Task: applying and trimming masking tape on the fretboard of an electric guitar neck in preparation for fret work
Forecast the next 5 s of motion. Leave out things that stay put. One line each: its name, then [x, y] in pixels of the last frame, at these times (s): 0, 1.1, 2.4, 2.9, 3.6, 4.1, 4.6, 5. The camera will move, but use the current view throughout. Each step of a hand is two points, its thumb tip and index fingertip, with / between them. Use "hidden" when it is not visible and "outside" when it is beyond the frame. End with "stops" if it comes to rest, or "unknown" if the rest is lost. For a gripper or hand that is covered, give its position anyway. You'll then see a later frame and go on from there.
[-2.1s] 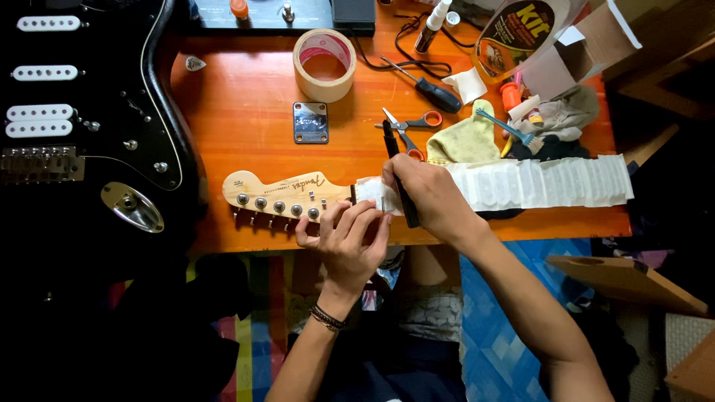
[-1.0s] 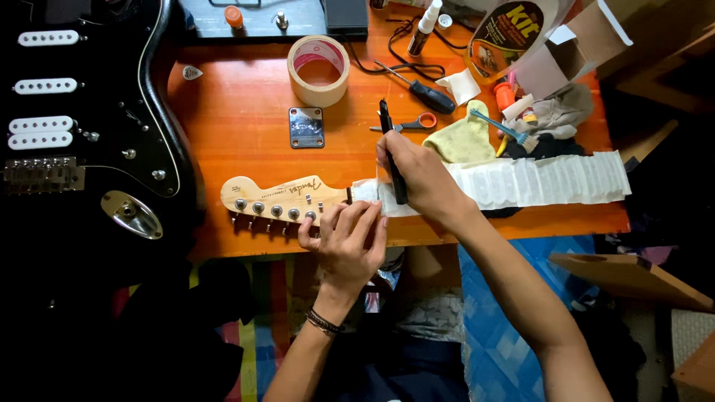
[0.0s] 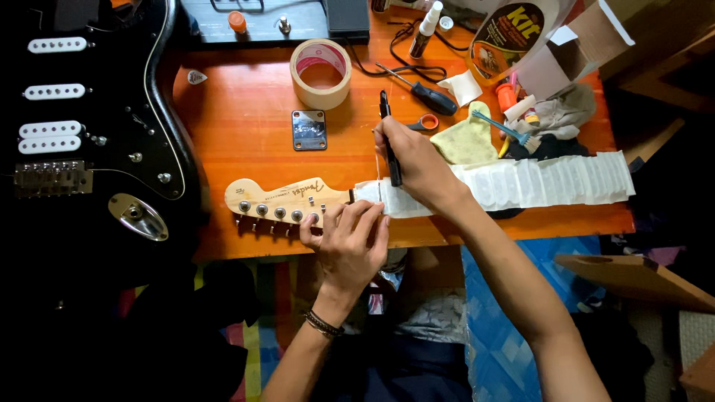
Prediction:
black utility knife: [390, 138] [421, 140] [432, 138] stops
thin strip of masking tape: [377, 163] [391, 155] [398, 152] stops
left hand: [384, 216]/[381, 207] [385, 208]/[380, 191] [410, 241]/[386, 208] [372, 192]/[369, 163] [377, 195]/[370, 193] [375, 192]/[372, 197] [376, 196]/[372, 198] [375, 188]/[370, 195]
right hand: [384, 154]/[381, 148] [404, 138]/[405, 144] [414, 140]/[417, 144] stops

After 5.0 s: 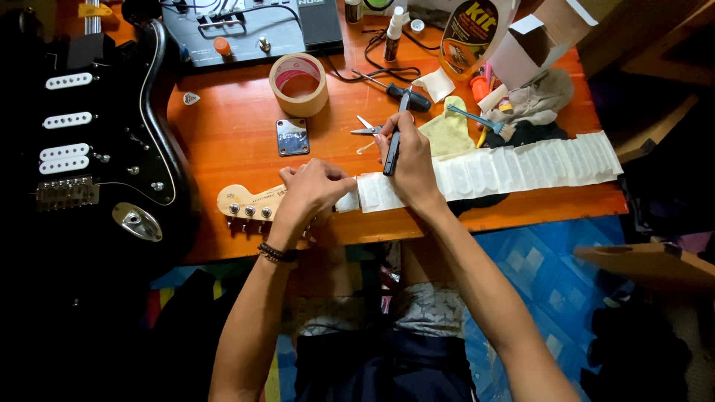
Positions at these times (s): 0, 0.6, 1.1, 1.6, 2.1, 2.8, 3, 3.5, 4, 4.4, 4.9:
black utility knife: [397, 131] [397, 130] [396, 131] [396, 131] [387, 120] [394, 121] [405, 126] [437, 183] [424, 206] [428, 211] [439, 208]
thin strip of masking tape: [366, 146] [367, 146] [366, 146] [365, 145] [365, 142] [368, 133] [362, 135] [348, 141] [336, 145] stops
left hand: [353, 185]/[350, 193] [352, 178]/[355, 186] [351, 178]/[355, 188] [356, 170]/[356, 167] [374, 191]/[366, 172] [365, 134]/[373, 128] [359, 135]/[367, 134] [348, 141]/[345, 140] [324, 150]/[350, 131] [309, 128]/[322, 121] [360, 183]/[364, 167]
right hand: [381, 136]/[384, 135] [381, 136]/[386, 135] [381, 136]/[384, 135] [380, 135]/[384, 134] [373, 128]/[375, 123] [370, 131]/[380, 125] [375, 137]/[390, 125] [421, 177]/[405, 162] [406, 202]/[408, 191] [406, 207]/[415, 194] [419, 195]/[423, 186]

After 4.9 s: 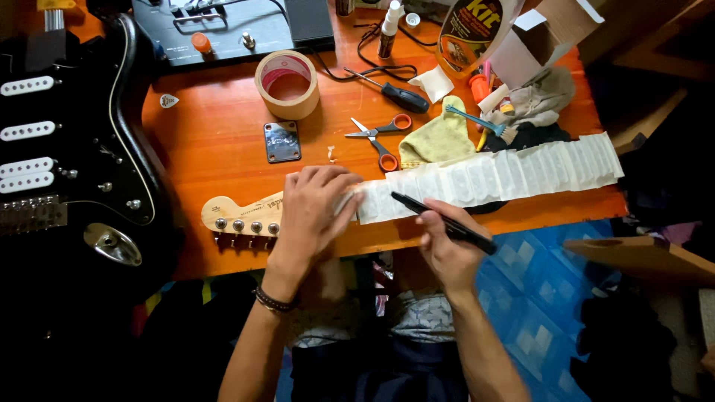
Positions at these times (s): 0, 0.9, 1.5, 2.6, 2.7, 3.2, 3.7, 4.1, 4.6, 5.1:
black utility knife: [444, 222] [394, 239] [394, 240] [390, 245] [391, 246] [392, 252] [394, 260] [395, 265] [404, 278] [409, 235]
right hand: [423, 209]/[427, 198] [379, 212]/[381, 213] [380, 213]/[380, 215] [376, 217]/[376, 222] [377, 219]/[377, 225] [381, 225]/[381, 229] [382, 232]/[382, 238] [382, 237]/[382, 243] [392, 250]/[392, 253] [389, 208]/[392, 209]

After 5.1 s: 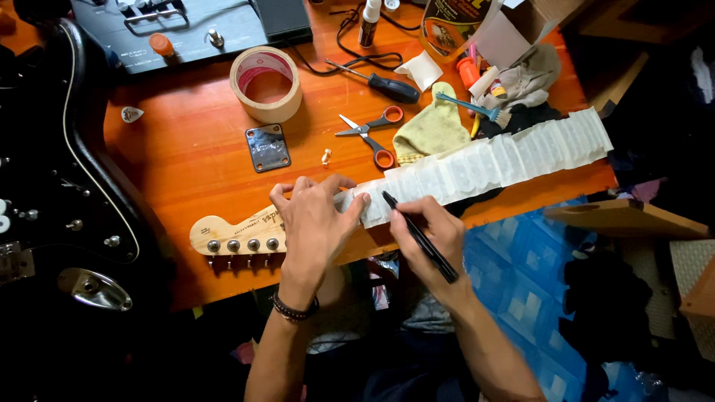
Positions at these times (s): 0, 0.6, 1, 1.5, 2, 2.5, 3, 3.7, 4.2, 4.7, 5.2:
black utility knife: [420, 237] [444, 222] [446, 188] [439, 146] [415, 127] [401, 133] [387, 137] [381, 138] [376, 135] [370, 133] [367, 131]
right hand: [396, 210]/[400, 211] [408, 201]/[411, 197] [405, 191]/[408, 181] [413, 138]/[406, 157] [395, 144]/[395, 143] [378, 145]/[383, 156] [366, 150]/[375, 157] [360, 151]/[374, 158] [356, 151]/[373, 158] [353, 148]/[371, 157] [351, 144]/[368, 152]

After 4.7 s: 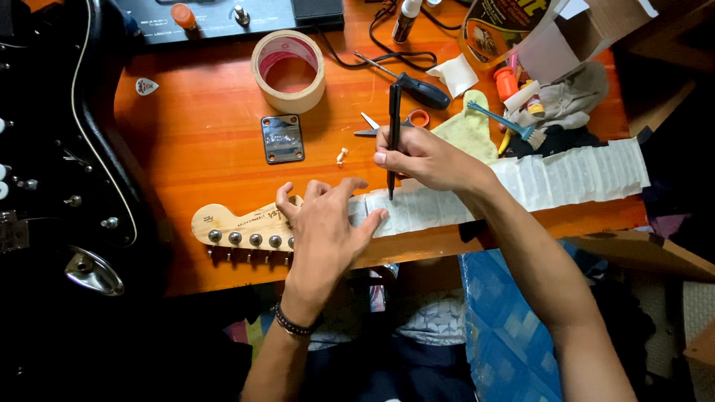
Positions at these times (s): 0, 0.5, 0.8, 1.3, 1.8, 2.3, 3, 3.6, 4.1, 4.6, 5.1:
black utility knife: [393, 142] [390, 139] [391, 133] [400, 122] [395, 133] [396, 130] [500, 201] [439, 246] [432, 249] [428, 254] [426, 257]
right hand: [372, 155]/[391, 167] [371, 150]/[388, 161] [370, 146]/[387, 156] [378, 133]/[388, 142] [374, 150]/[389, 160] [374, 145]/[386, 155] [456, 201]/[453, 186] [414, 218]/[417, 214] [410, 221]/[415, 221] [409, 226]/[410, 225] [406, 228]/[408, 228]

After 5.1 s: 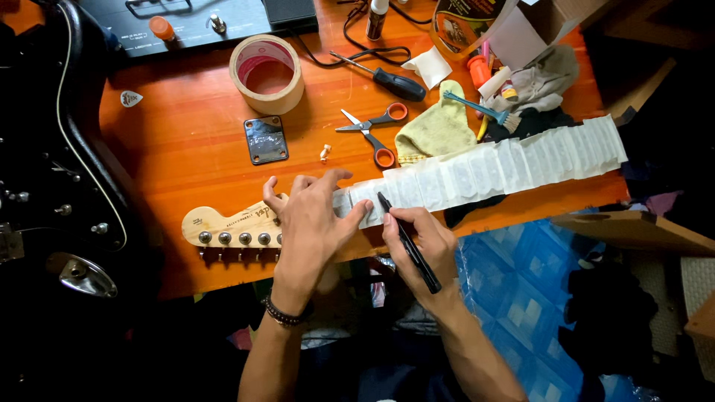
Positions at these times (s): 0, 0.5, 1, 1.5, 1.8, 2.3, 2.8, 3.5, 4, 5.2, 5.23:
black utility knife: [408, 242] [406, 244] [404, 246] [402, 248] [404, 254] [407, 260] [408, 266] stops
right hand: [387, 216]/[389, 216] [384, 216]/[387, 218] [381, 220]/[385, 223] [380, 224]/[383, 226] [382, 228]/[384, 231] [384, 233]/[387, 238] [386, 240]/[386, 245] [391, 242]/[392, 246] [388, 239]/[391, 242] [389, 244]/[392, 249] [389, 244]/[392, 249]

